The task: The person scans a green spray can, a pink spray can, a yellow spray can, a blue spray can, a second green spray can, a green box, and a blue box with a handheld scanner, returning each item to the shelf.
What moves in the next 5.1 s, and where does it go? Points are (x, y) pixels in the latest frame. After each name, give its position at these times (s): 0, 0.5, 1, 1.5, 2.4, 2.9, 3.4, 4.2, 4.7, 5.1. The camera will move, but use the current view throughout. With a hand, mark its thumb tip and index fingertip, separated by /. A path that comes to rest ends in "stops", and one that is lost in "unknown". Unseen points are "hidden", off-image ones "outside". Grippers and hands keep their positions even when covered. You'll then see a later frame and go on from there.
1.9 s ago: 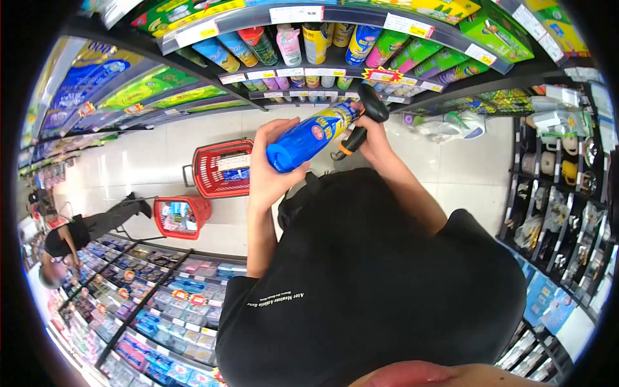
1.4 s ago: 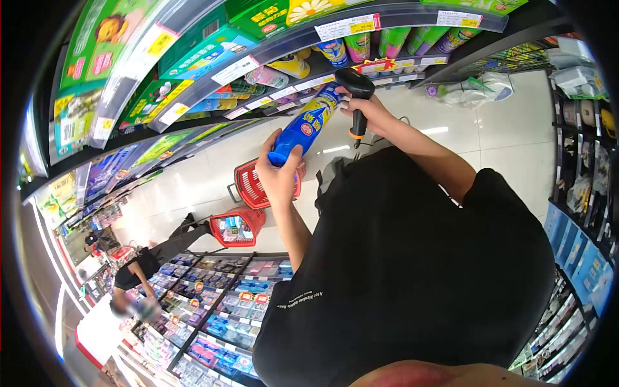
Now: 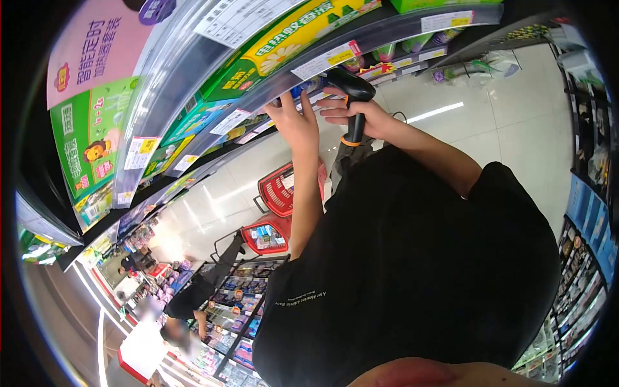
black handheld barcode scanner: (355, 98) (385, 102) (375, 97) (373, 96) (358, 151) (357, 200) (324, 212) (300, 243) (296, 248) (296, 249)
blue, yellow and white spray can: (324, 69) (324, 69) (323, 76) (332, 99) (302, 175) (284, 203) (272, 222) (265, 223) (269, 231) (269, 234)
left hand: (307, 91)/(287, 76) (311, 83)/(296, 70) (340, 104)/(312, 86) (338, 117)/(311, 108) (299, 209)/(269, 188) (277, 236)/(264, 208) (257, 255)/(243, 233) (264, 249)/(239, 232) (270, 254)/(242, 241) (272, 257)/(243, 245)
right hand: (347, 110)/(325, 91) (379, 117)/(359, 97) (367, 112)/(351, 87) (369, 109)/(350, 88) (355, 171)/(336, 138) (350, 213)/(348, 198) (316, 217)/(317, 208) (301, 259)/(295, 231) (297, 262)/(296, 245) (299, 265)/(298, 247)

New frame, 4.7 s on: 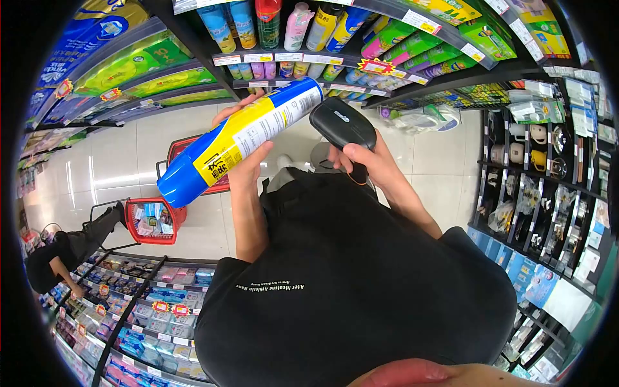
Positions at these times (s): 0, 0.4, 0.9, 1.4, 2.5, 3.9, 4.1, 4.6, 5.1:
black handheld barcode scanner: (344, 128) (339, 133) (343, 142) (366, 124) (387, 86) (400, 57) (409, 62) (430, 74) (427, 73)
blue, yellow and white spray can: (242, 139) (240, 145) (242, 147) (252, 141) (334, 103) (366, 44) (372, 34) (374, 43) hidden
left hand: (275, 142)/(235, 106) (273, 147)/(234, 112) (277, 152)/(236, 116) (284, 145)/(250, 110) (333, 119)/(320, 97) (391, 47)/(383, 30) (399, 40)/(389, 15) (383, 33)/(375, 22) (404, 41)/(397, 37)
right hand: (343, 146)/(332, 133) (341, 154)/(328, 141) (346, 163)/(327, 143) (350, 136)/(347, 110) (383, 92)/(375, 83) (401, 68)/(386, 47) (411, 71)/(396, 52) (429, 78)/(417, 65) (426, 80)/(414, 65)

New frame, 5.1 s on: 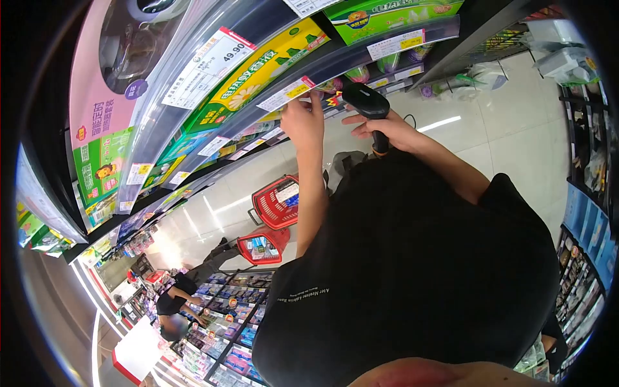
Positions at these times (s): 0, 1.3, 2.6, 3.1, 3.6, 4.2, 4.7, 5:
black handheld barcode scanner: (368, 106) (356, 127) (285, 261) (276, 279) (283, 285) (282, 281) (283, 274) (302, 247)
green and pink spray can: hidden (285, 171) (244, 260) (248, 269) (249, 276) (250, 275) (247, 269) (245, 254)
left hand: (315, 93)/(304, 97) (260, 195)/(235, 192) (254, 269)/(230, 252) (253, 274)/(235, 262) (257, 281)/(241, 273) (259, 281)/(240, 271) (255, 276)/(236, 263) (259, 269)/(240, 251)
right hand: (365, 125)/(350, 105) (353, 147)/(337, 121) (284, 277)/(282, 243) (278, 295)/(277, 271) (284, 301)/(285, 276) (283, 297)/(285, 273) (286, 288)/(284, 266) (297, 254)/(294, 229)

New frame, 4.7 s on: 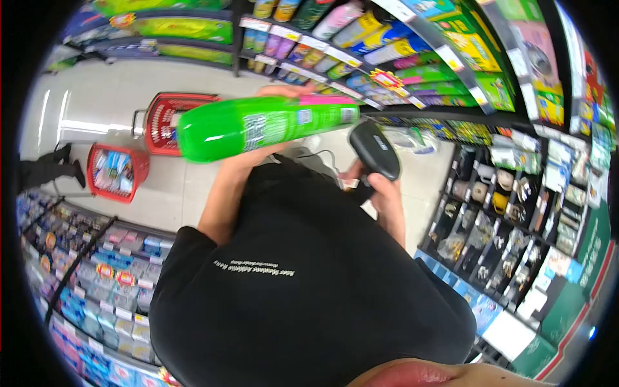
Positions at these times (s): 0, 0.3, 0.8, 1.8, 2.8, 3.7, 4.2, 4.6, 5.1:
black handheld barcode scanner: (373, 155) (388, 141) (389, 134) (422, 108) (432, 96) (428, 113) (435, 115) (437, 114) (443, 115)
green and pink spray can: (269, 124) (270, 101) (309, 123) (402, 93) (408, 70) (412, 64) stops
green and pink spray can: (423, 74) (423, 74) (423, 74) (423, 74) hidden hidden (424, 81) (418, 100) (405, 114)
left hand: (306, 139)/(297, 93) (303, 134)/(291, 88) (348, 146)/(339, 108) (425, 105)/(408, 86) (436, 74)/(424, 69) (451, 78)/(423, 77) (445, 75)/(432, 75) (438, 102)/(424, 93) (424, 128)/(413, 102)
right hand: (370, 177)/(357, 150) (374, 146)/(379, 120) (384, 141)/(376, 118) (417, 113)/(419, 94) (429, 104)/(427, 84) (425, 116)/(424, 103) (432, 118)/(429, 103) (435, 120)/(431, 102) (443, 122)/(435, 100)

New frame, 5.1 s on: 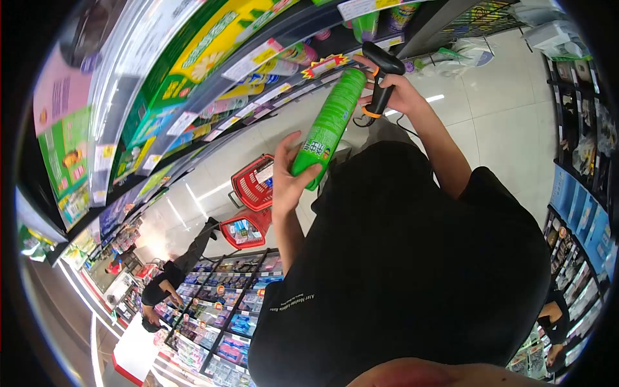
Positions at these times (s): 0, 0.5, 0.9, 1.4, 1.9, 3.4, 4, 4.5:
black handheld barcode scanner: (383, 69) (316, 162) (305, 187) (287, 239) (293, 244) (321, 207) (340, 156) (353, 76)
green and pink spray can: (330, 126) (251, 217) (240, 253) (244, 262) (250, 264) (246, 241) (274, 193) (320, 137)
left hand: (318, 166)/(298, 135) (283, 209)/(246, 185) (258, 246)/(228, 232) (262, 255)/(237, 243) (268, 256)/(243, 247) (269, 243)/(245, 220) (257, 218)/(244, 198) (306, 177)/(301, 145)
right hand: (385, 85)/(356, 59) (319, 190)/(288, 152) (302, 210)/(304, 164) (289, 257)/(281, 223) (294, 261)/(288, 229) (319, 220)/(305, 187) (337, 169)/(327, 148) (354, 93)/(345, 75)

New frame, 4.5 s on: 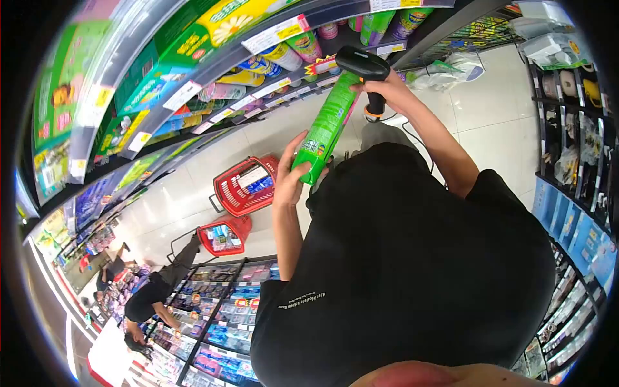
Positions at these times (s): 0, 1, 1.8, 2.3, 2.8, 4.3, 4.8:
black handheld barcode scanner: (365, 70) (368, 68) (399, 59) (415, 54) (426, 54) (340, 175) (327, 222)
green and pink spray can: (328, 126) (345, 63) (361, 30) hidden hidden (327, 42) (327, 42)
green and purple spray can: (376, 27) hidden hidden hidden (385, 40) (252, 215) (256, 249)
left hand: (311, 164)/(306, 133) (329, 69)/(327, 63) (327, 13)/(345, 27) (372, 6)/(387, 26) (393, 35)/(396, 37) (263, 233)/(228, 206) (269, 264)/(237, 249)
right hand: (365, 85)/(356, 68) (378, 86)/(360, 52) (402, 79)/(392, 56) (416, 73)/(409, 50) (421, 69)/(418, 50) (347, 200)/(339, 148) (325, 237)/(323, 202)

